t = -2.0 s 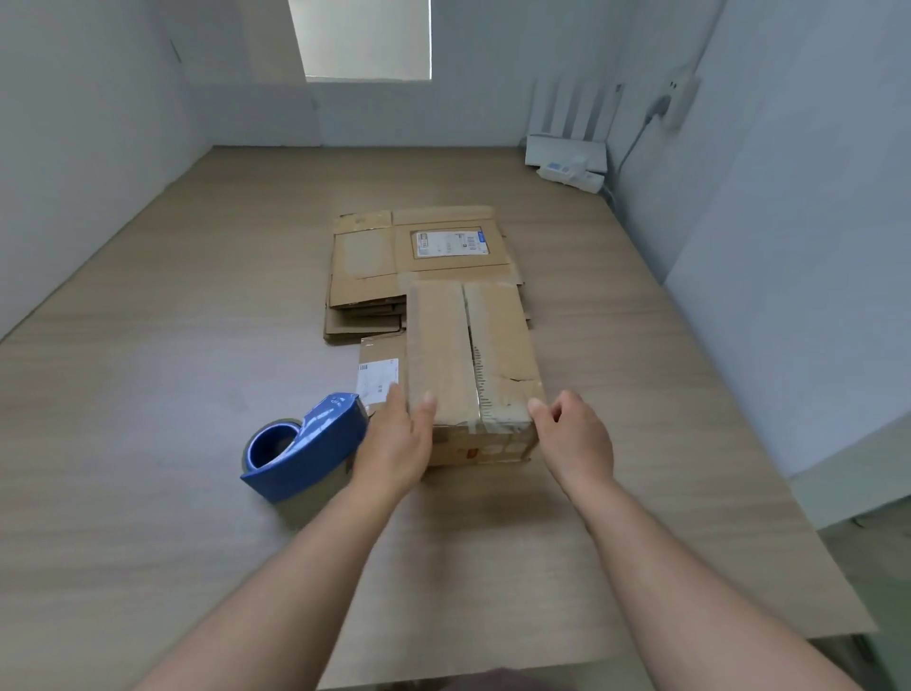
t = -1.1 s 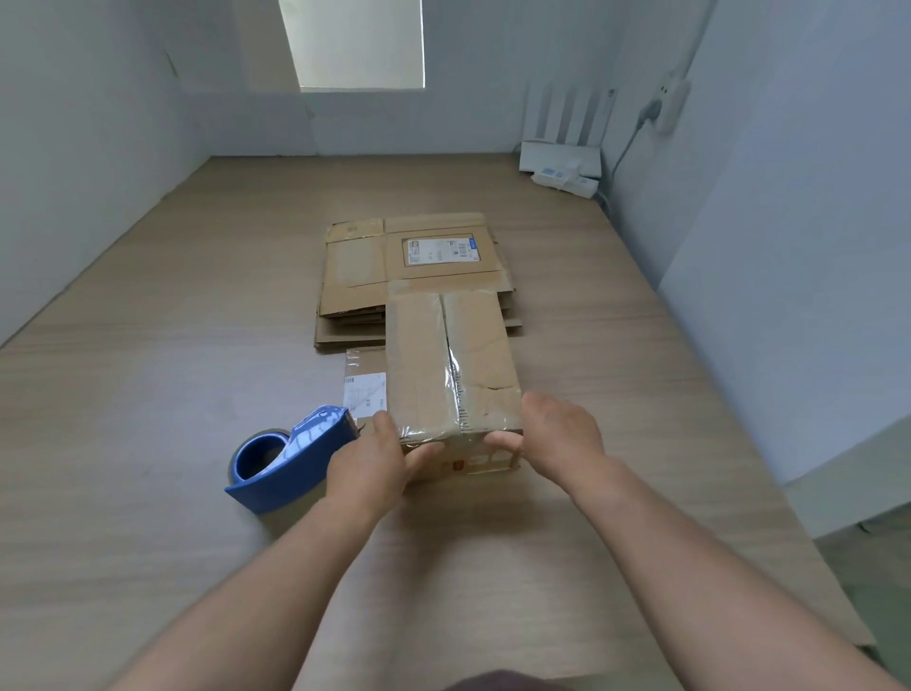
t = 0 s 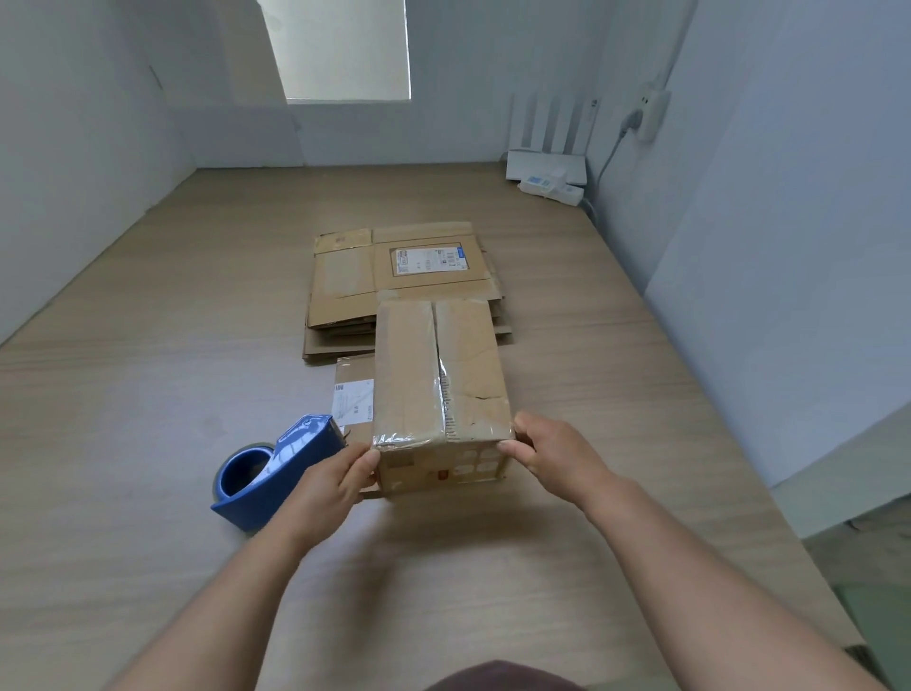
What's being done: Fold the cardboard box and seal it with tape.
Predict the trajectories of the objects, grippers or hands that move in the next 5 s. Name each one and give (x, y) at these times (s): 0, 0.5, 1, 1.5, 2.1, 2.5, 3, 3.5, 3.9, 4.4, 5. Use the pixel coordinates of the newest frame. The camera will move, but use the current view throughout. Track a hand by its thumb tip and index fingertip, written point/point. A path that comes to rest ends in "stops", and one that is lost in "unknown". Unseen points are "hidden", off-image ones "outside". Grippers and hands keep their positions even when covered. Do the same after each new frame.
small cardboard box with white interior: (440, 390) (436, 389) (451, 388) (529, 448) (499, 400) (483, 395) (459, 393) (442, 398) (434, 402) stops
blue tape dispenser: (278, 474) (278, 474) (278, 474) (278, 474) (278, 474) (278, 474) (300, 463) (300, 454) (333, 373) (382, 379) (411, 384)
left hand: (375, 453)/(392, 456) (371, 457)/(371, 466) (400, 455)/(393, 466) (478, 378)/(436, 353) (508, 421)/(427, 437) (449, 421)/(383, 387) (323, 472)/(278, 457) (315, 465)/(280, 463) (343, 406)/(329, 365) (387, 417)/(377, 367) (413, 414)/(405, 373)
right hand: (501, 442)/(526, 447) (510, 438)/(522, 450) (509, 439)/(540, 445) (616, 422)/(618, 394) (584, 386)/(612, 398) (529, 390)/(531, 366) (513, 376)/(516, 349) (494, 377)/(502, 355) (408, 365)/(409, 330) (573, 289)/(562, 343) (456, 354)/(457, 347)

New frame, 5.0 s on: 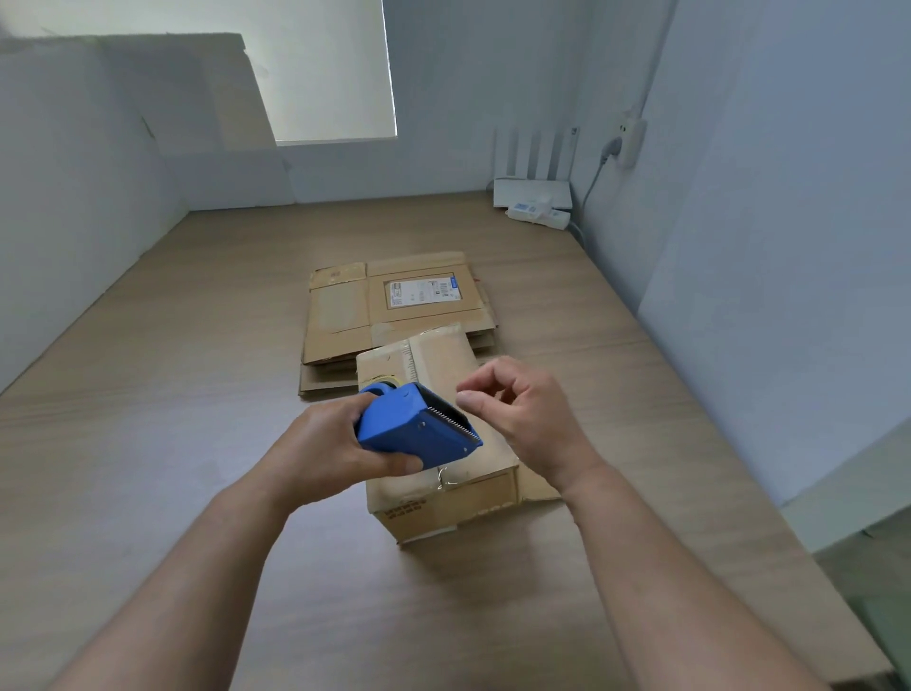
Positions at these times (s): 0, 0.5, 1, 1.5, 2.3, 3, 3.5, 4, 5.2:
small cardboard box with white interior: (453, 463) (453, 463) (453, 463) (453, 463) (453, 463) (432, 434) (436, 435) (434, 430) (453, 425)
blue tape dispenser: (413, 426) (363, 444) (218, 533) (205, 560) (310, 528) (314, 534) (290, 502) (268, 526) (268, 526)
left hand: (416, 459)/(406, 416) (378, 453)/(366, 436) (246, 529)/(247, 535) (253, 530)/(217, 557) (353, 495)/(296, 506) (358, 502)/(305, 508) (300, 504)/(274, 504) (396, 487)/(378, 459) (433, 480)/(385, 475)
right hand: (456, 396)/(457, 390) (442, 390)/(446, 403) (558, 432)/(558, 447) (518, 447)/(520, 463) (535, 450)/(534, 462) (511, 435)/(522, 462) (518, 436)/(533, 466) (515, 435)/(527, 461) (492, 466)/(532, 450)

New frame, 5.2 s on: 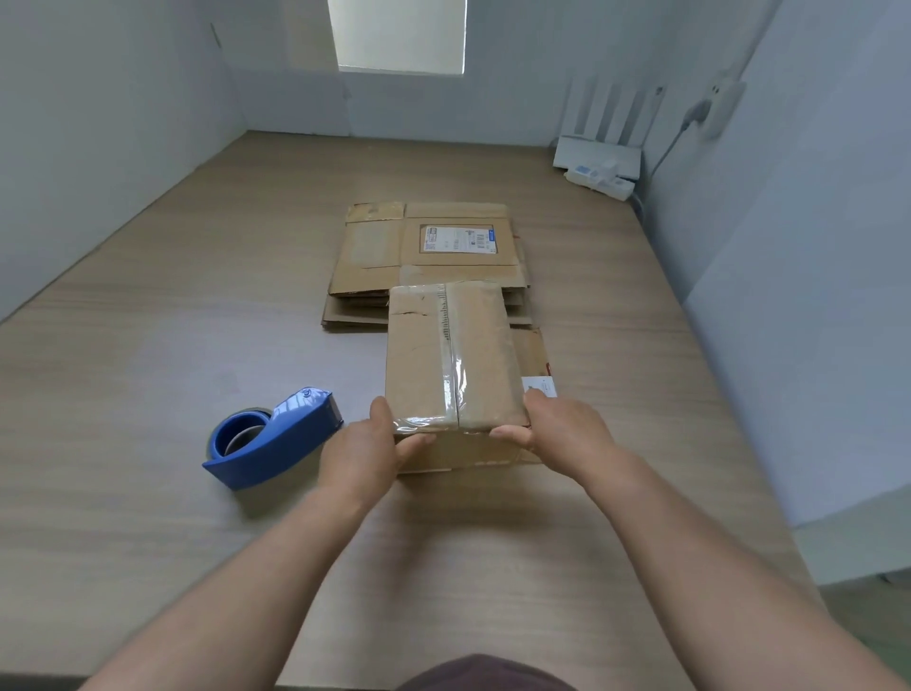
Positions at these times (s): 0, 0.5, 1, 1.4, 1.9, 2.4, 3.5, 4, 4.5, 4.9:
small cardboard box with white interior: (455, 373) (454, 371) (456, 374) (456, 366) (459, 367) (457, 370) (454, 401) (483, 378) (452, 376) (443, 378)
left hand: (429, 425)/(384, 412) (389, 441)/(407, 395) (398, 428)/(389, 432) (428, 424)/(383, 427) (404, 417)/(393, 418) (393, 424)/(386, 433) (393, 340)/(391, 368) (365, 225)/(407, 276) (375, 320)/(376, 357) (356, 364)/(364, 366)
right hand: (491, 424)/(535, 416) (536, 434)/(534, 442) (517, 425)/(541, 429) (465, 429)/(529, 416) (495, 419)/(533, 434) (524, 419)/(543, 426) (504, 322)/(501, 377) (513, 289)/(524, 298) (522, 394)/(518, 408) (533, 382)/(526, 416)

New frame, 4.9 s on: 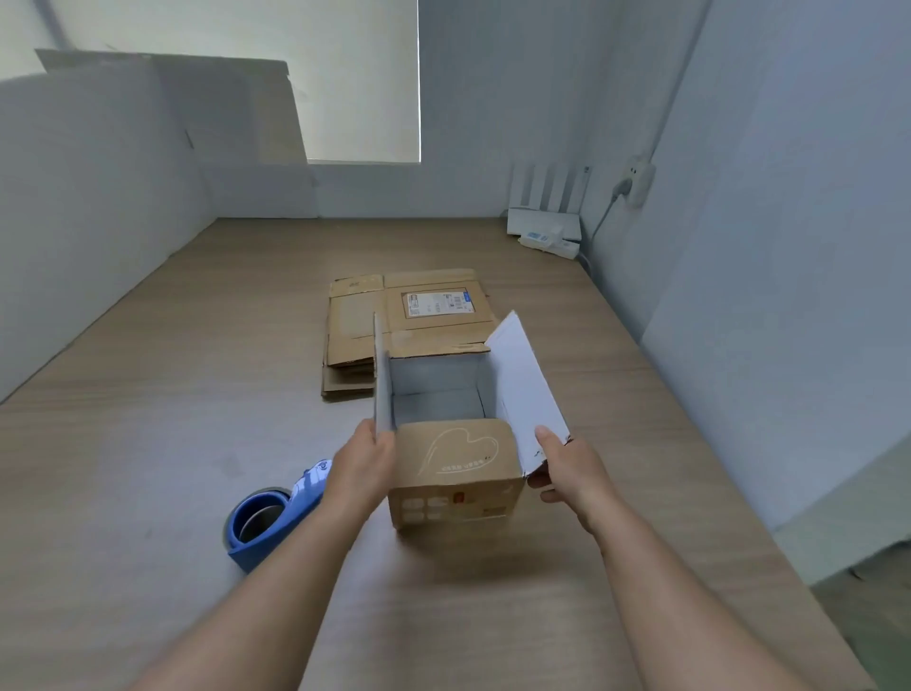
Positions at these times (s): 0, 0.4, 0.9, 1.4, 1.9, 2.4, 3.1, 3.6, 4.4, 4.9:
small cardboard box with white interior: (453, 435) (449, 439) (449, 452) (464, 458) (467, 457) outside hidden hidden hidden hidden
left hand: (379, 431)/(384, 432) (365, 418)/(370, 416) (361, 422)/(364, 412) (401, 445)/(384, 416) (393, 499)/(370, 453) outside unknown
right hand: (538, 428)/(535, 460) (534, 420)/(541, 365) (464, 420)/(490, 460) (541, 465)/(547, 481) (569, 431)/(549, 455) (553, 638)/(489, 606) unknown

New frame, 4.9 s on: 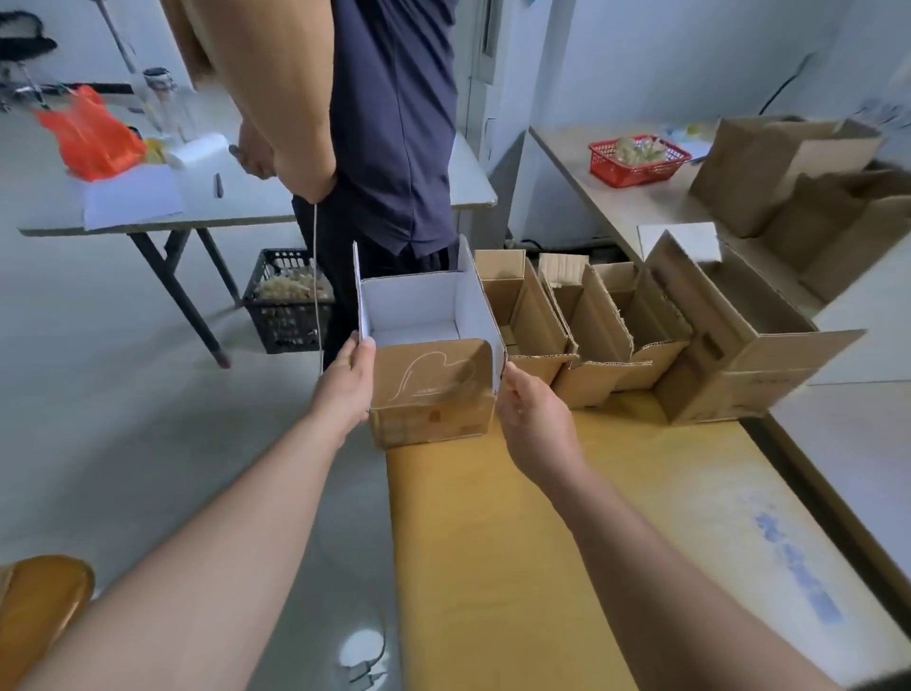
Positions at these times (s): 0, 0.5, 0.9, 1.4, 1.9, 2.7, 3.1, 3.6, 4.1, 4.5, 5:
left hand: (366, 334)/(350, 329) (454, 445)/(405, 391) (782, 640)/(735, 578) outside outside outside outside outside unknown
right hand: (507, 390)/(496, 361) (578, 474)/(575, 450) outside outside unknown

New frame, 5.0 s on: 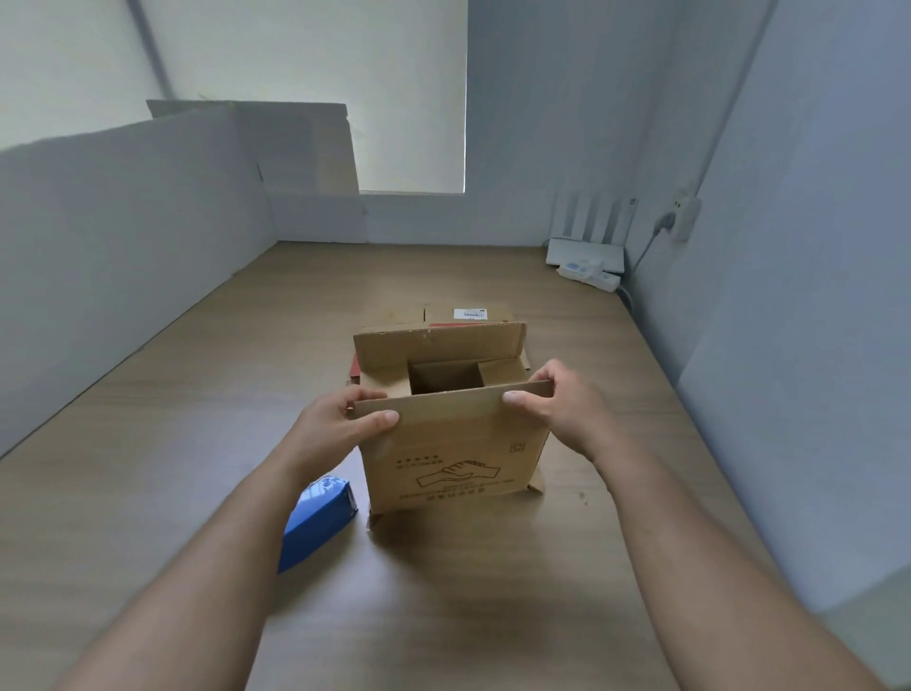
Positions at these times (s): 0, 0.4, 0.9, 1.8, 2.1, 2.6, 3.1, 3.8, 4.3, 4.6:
blue tape dispenser: (313, 521) (313, 521) (313, 521) (313, 521) (313, 521) (289, 520) (362, 387) (446, 432) (448, 419) (433, 414)
brown cardboard box with handshake print: (448, 420) (442, 407) (452, 439) (463, 464) (462, 466) (461, 466) (462, 469) (461, 482) stops
left hand: (400, 410)/(394, 404) (389, 378)/(392, 372) (403, 427)/(358, 382) (408, 442)/(404, 420) (367, 426)/(362, 408) (310, 536)/(268, 530) (374, 400)/(349, 395) (455, 453)/(431, 429) (479, 434)/(444, 419) (476, 410)/(430, 415)
right hand: (503, 392)/(524, 385) (512, 372)/(523, 372) (496, 374)/(505, 348) (533, 437)/(528, 422) (535, 438)/(531, 422) (535, 442)/(532, 427) (535, 440)/(530, 425) (515, 441)/(527, 397) (523, 410)/(520, 428) (549, 406)/(544, 426)

